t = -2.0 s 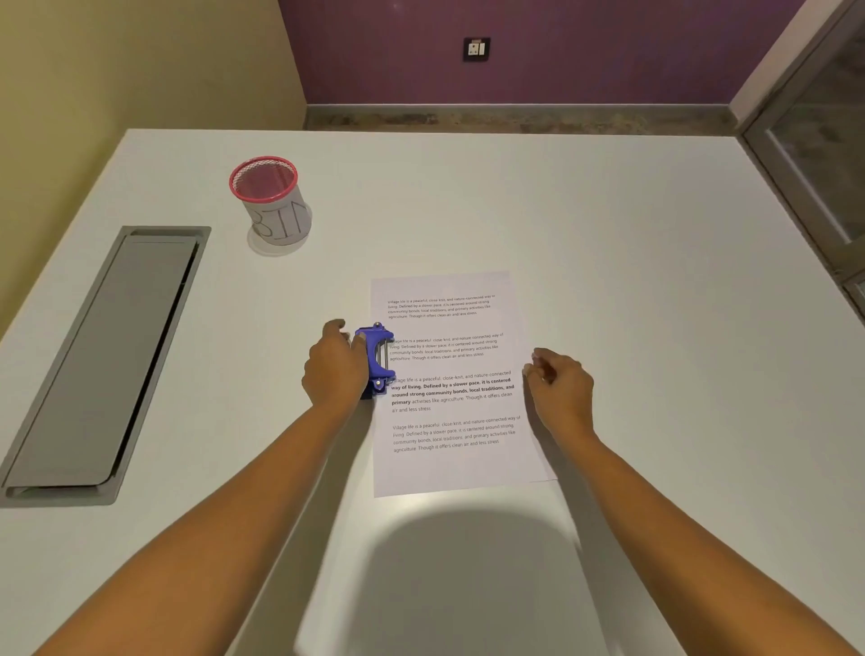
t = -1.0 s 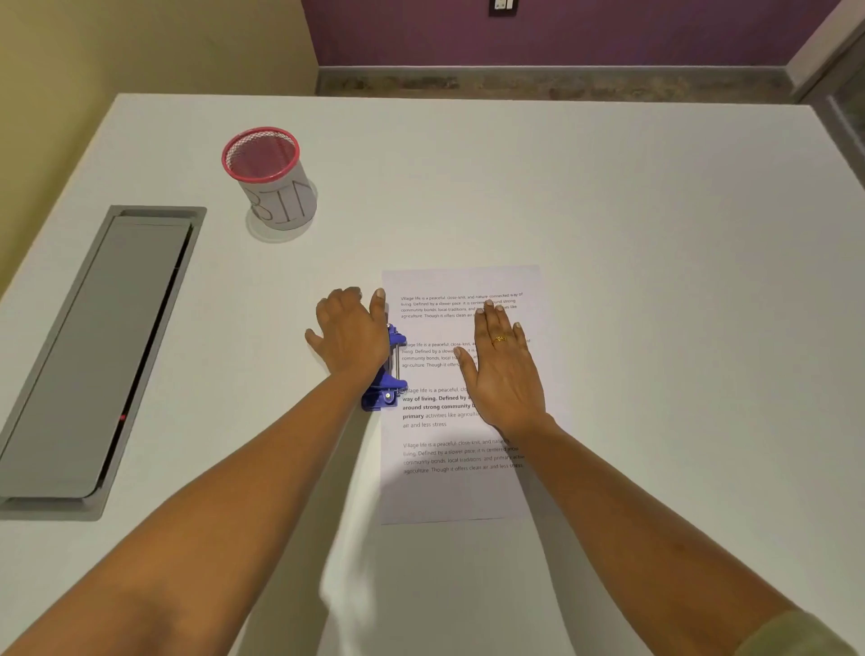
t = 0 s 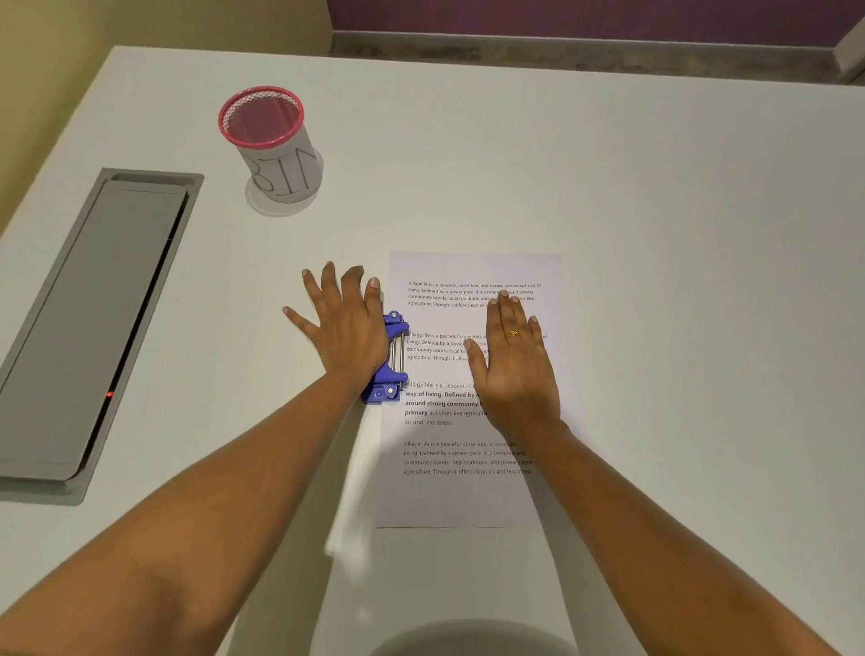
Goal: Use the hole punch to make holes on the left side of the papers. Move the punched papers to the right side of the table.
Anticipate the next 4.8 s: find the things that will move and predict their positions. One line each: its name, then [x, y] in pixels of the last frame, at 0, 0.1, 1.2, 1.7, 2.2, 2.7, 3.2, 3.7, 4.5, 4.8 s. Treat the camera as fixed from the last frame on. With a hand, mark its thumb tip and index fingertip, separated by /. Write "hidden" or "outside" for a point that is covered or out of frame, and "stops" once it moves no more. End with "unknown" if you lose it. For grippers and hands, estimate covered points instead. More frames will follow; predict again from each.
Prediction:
blue hole punch: [389, 358] [388, 358] [384, 354] [377, 356] [282, 358] [264, 354] stops
printed white papers: [476, 381] [476, 381] [476, 381] [476, 381] [476, 381] [476, 381] [483, 388] [483, 387] [519, 373] [560, 359]
left hand: [366, 285]/[357, 270] [365, 284]/[358, 270] [378, 291]/[357, 291] [373, 334]/[363, 330] [270, 334]/[260, 326] [325, 337]/[309, 314] [417, 372]/[370, 352] [414, 361]/[394, 369] [438, 354]/[455, 332] [429, 345]/[446, 329]
right hand: [471, 339]/[494, 297] [473, 339]/[495, 296] [473, 336]/[497, 296] [473, 338]/[497, 298] [473, 338]/[498, 297] [473, 339]/[498, 298] [567, 379]/[599, 353] [557, 386]/[581, 357] [590, 369]/[584, 358] [648, 364]/[648, 360]

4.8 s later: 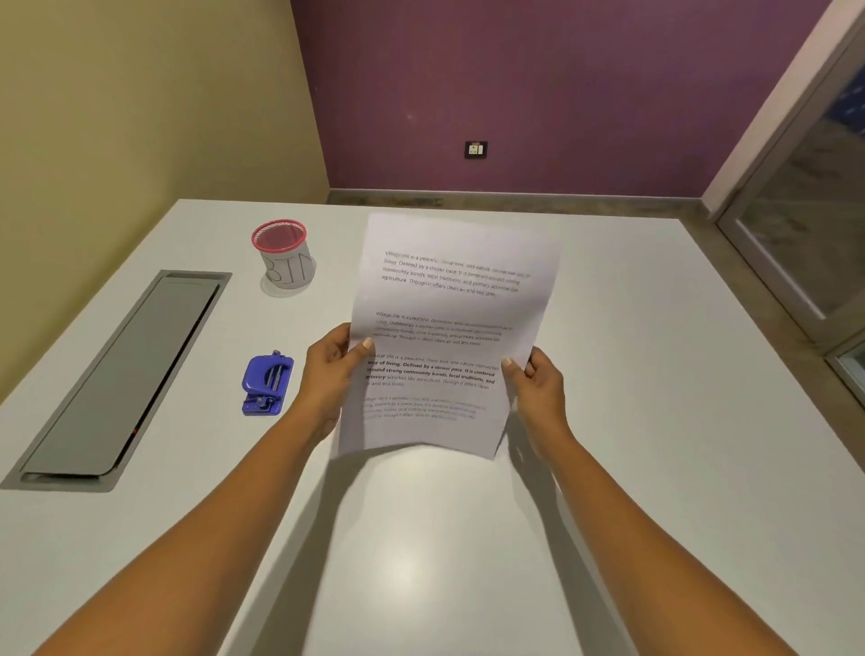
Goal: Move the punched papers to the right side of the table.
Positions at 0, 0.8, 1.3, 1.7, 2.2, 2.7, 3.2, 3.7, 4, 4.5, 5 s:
printed white papers: [441, 341] [444, 361] [444, 349] [527, 310] [647, 277] [655, 278] [654, 273] stops
left hand: [371, 341]/[379, 328] [372, 414]/[377, 405] [386, 404]/[379, 417] [466, 370]/[468, 371] [620, 316]/[612, 315] [636, 295]/[621, 289] [627, 294]/[623, 301] [639, 307]/[627, 315] [642, 349]/[622, 346] [595, 446]/[573, 416] [368, 497]/[350, 480]
right hand: [506, 357]/[502, 351] [513, 428]/[507, 435] [531, 422]/[523, 429] [609, 392]/[600, 396] [741, 331]/[728, 327] [732, 312]/[729, 306] [734, 306]/[731, 300] [737, 317]/[745, 307] [726, 358]/[737, 341] [655, 433]/[662, 406] [470, 490]/[490, 453]

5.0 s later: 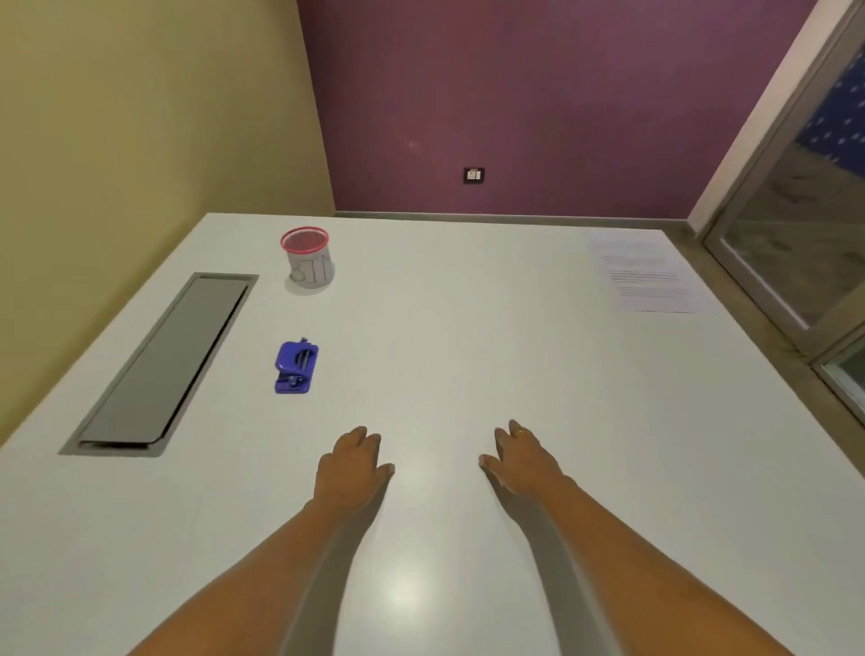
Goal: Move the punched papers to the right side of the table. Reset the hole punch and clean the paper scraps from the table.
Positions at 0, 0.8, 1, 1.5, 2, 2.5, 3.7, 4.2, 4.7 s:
blue hole punch: [296, 367] [296, 367] [296, 367] [298, 359] [275, 372] [263, 377] [242, 367] stops
left hand: [390, 460]/[373, 448] [258, 377]/[255, 385] [273, 352]/[263, 354] [288, 357]/[287, 356] [267, 368]/[264, 368] [255, 370]/[255, 368] [282, 404]/[279, 395] stops
right hand: [481, 453]/[498, 424] [378, 446]/[399, 425] [381, 434]/[392, 402] [380, 429]/[389, 397] [380, 429]/[390, 397] [379, 427]/[389, 397] [302, 390]/[307, 391] [309, 384]/[308, 395] [313, 391]/[311, 385]

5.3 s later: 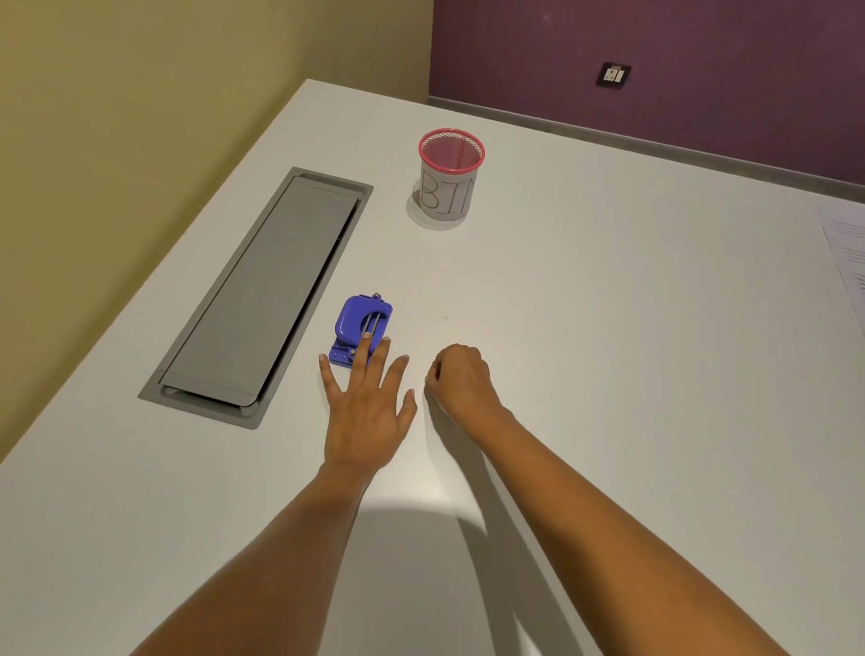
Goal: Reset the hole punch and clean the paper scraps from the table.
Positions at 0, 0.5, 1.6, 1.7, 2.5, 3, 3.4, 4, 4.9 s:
left hand: [405, 390]/[395, 361] [406, 391]/[395, 361] [406, 390]/[395, 361] [404, 393]/[393, 361] [452, 349]/[421, 310] [451, 351]/[421, 310] [450, 350]/[420, 313] stops
right hand: [440, 371]/[439, 384] [439, 373]/[443, 379] [441, 379]/[446, 389] [444, 374]/[447, 381] [451, 325]/[453, 318] [447, 319]/[449, 322] [464, 297]/[467, 297] [462, 142]/[455, 141] [477, 141]/[463, 126]

